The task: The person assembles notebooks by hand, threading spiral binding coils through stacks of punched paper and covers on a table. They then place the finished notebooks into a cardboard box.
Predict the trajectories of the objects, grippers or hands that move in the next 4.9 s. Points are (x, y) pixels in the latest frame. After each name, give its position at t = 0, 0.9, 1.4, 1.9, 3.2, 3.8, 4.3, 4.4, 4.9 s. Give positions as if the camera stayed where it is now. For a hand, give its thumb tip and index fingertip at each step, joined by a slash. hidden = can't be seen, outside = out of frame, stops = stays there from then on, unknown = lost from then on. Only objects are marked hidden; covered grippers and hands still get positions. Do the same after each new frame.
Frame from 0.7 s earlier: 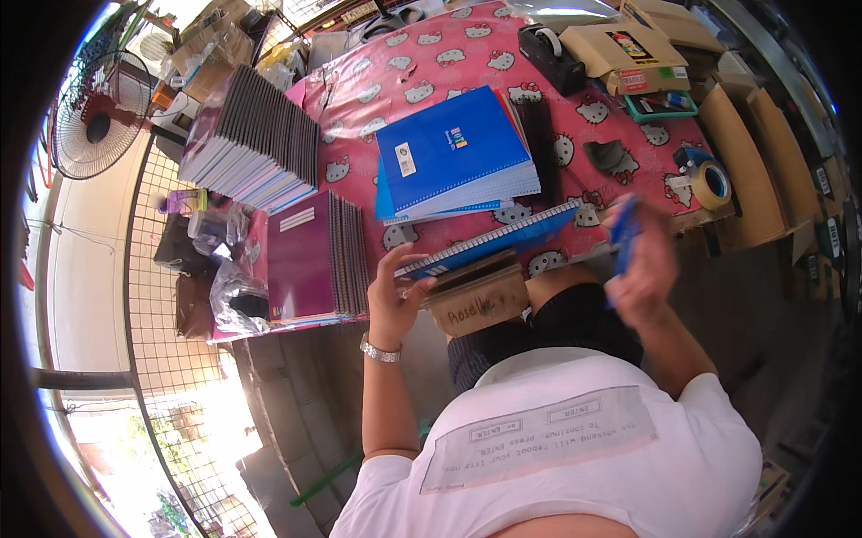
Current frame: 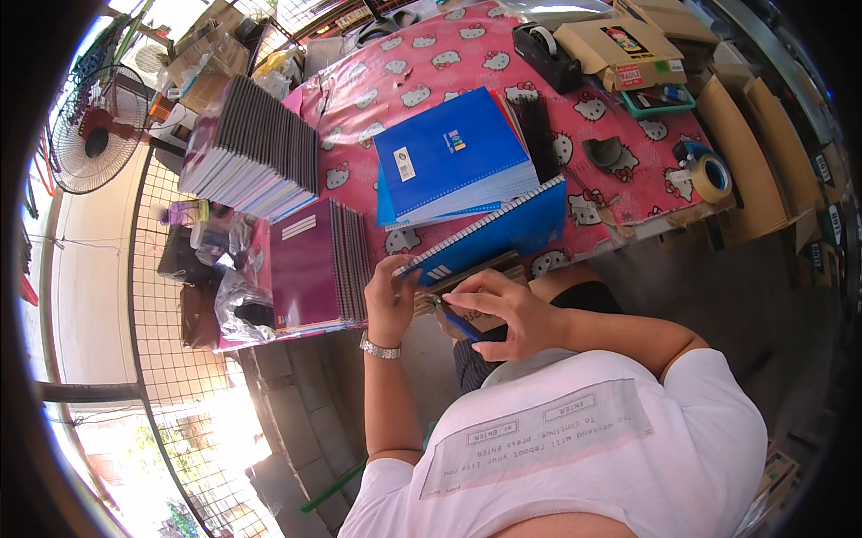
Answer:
light blue spiral notebook: (488, 237) (488, 225) (294, 267) (301, 263) (323, 259) stops
blue-handled pliers: (458, 320) (438, 310) (637, 191) (647, 195) stops
dark blue unbound notebook: (450, 149) (450, 149) (450, 149) (450, 149) (446, 143) (448, 137) (450, 222) (459, 248) (490, 245)
black spiral binding coil: hidden hidden hidden hidden (601, 173) (515, 162) (596, 172) (589, 186) hidden
dark green rubber pad: (602, 152) (602, 152) (602, 152) (604, 142) hidden (637, 153) stops
left hand: (418, 272)/(405, 257) (404, 273)/(400, 260) (259, 317)/(256, 312) (270, 317)/(266, 312) (472, 183)/(473, 168) (467, 175)/(473, 158) (411, 203)/(430, 181) (428, 232)/(444, 211) (476, 256)/(479, 238)
right hand: (480, 347)/(451, 297) (442, 320)/(424, 293) (633, 198)/(638, 173) (557, 156)/(570, 150) (597, 153)/(587, 139) (515, 138)/(506, 151) (602, 131)/(580, 144) (590, 153)/(574, 159) (529, 257)/(528, 206)

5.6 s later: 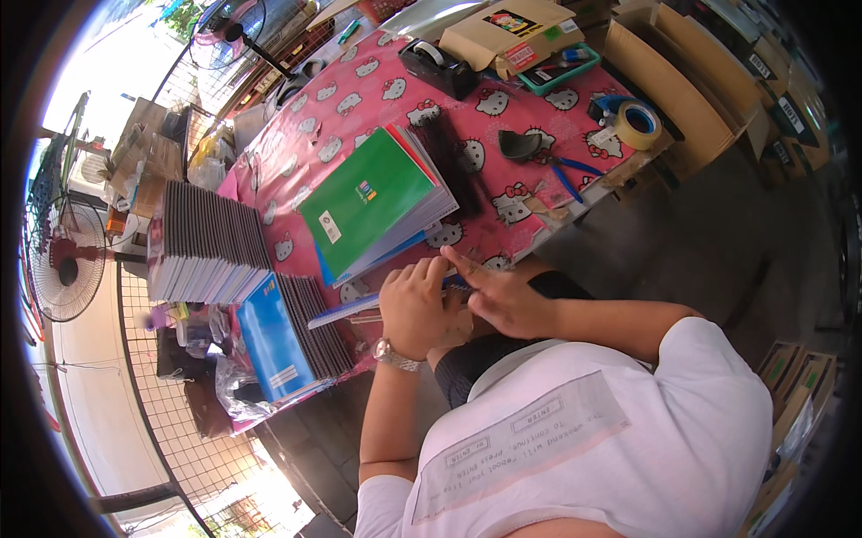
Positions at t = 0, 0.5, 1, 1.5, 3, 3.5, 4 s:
black spiral binding coil: hidden (465, 268) (466, 275) (490, 283) (483, 289) (468, 292) (501, 273)
dark green rubber pad: (519, 144) (519, 144) (519, 144) (519, 144) (465, 276) (441, 264) (404, 288)
left hand: (450, 286)/(440, 267) (451, 285)/(449, 269) (452, 280)/(447, 265) (453, 294)/(451, 277) (441, 305)/(429, 288) (437, 306)/(419, 291) (391, 308)/(374, 294)
right hand: (467, 299)/(460, 241) (478, 258)/(456, 256) (474, 272)/(460, 262) (474, 244)/(460, 226) (496, 290)/(449, 289) (476, 294)/(434, 284) (434, 291)/(386, 293)

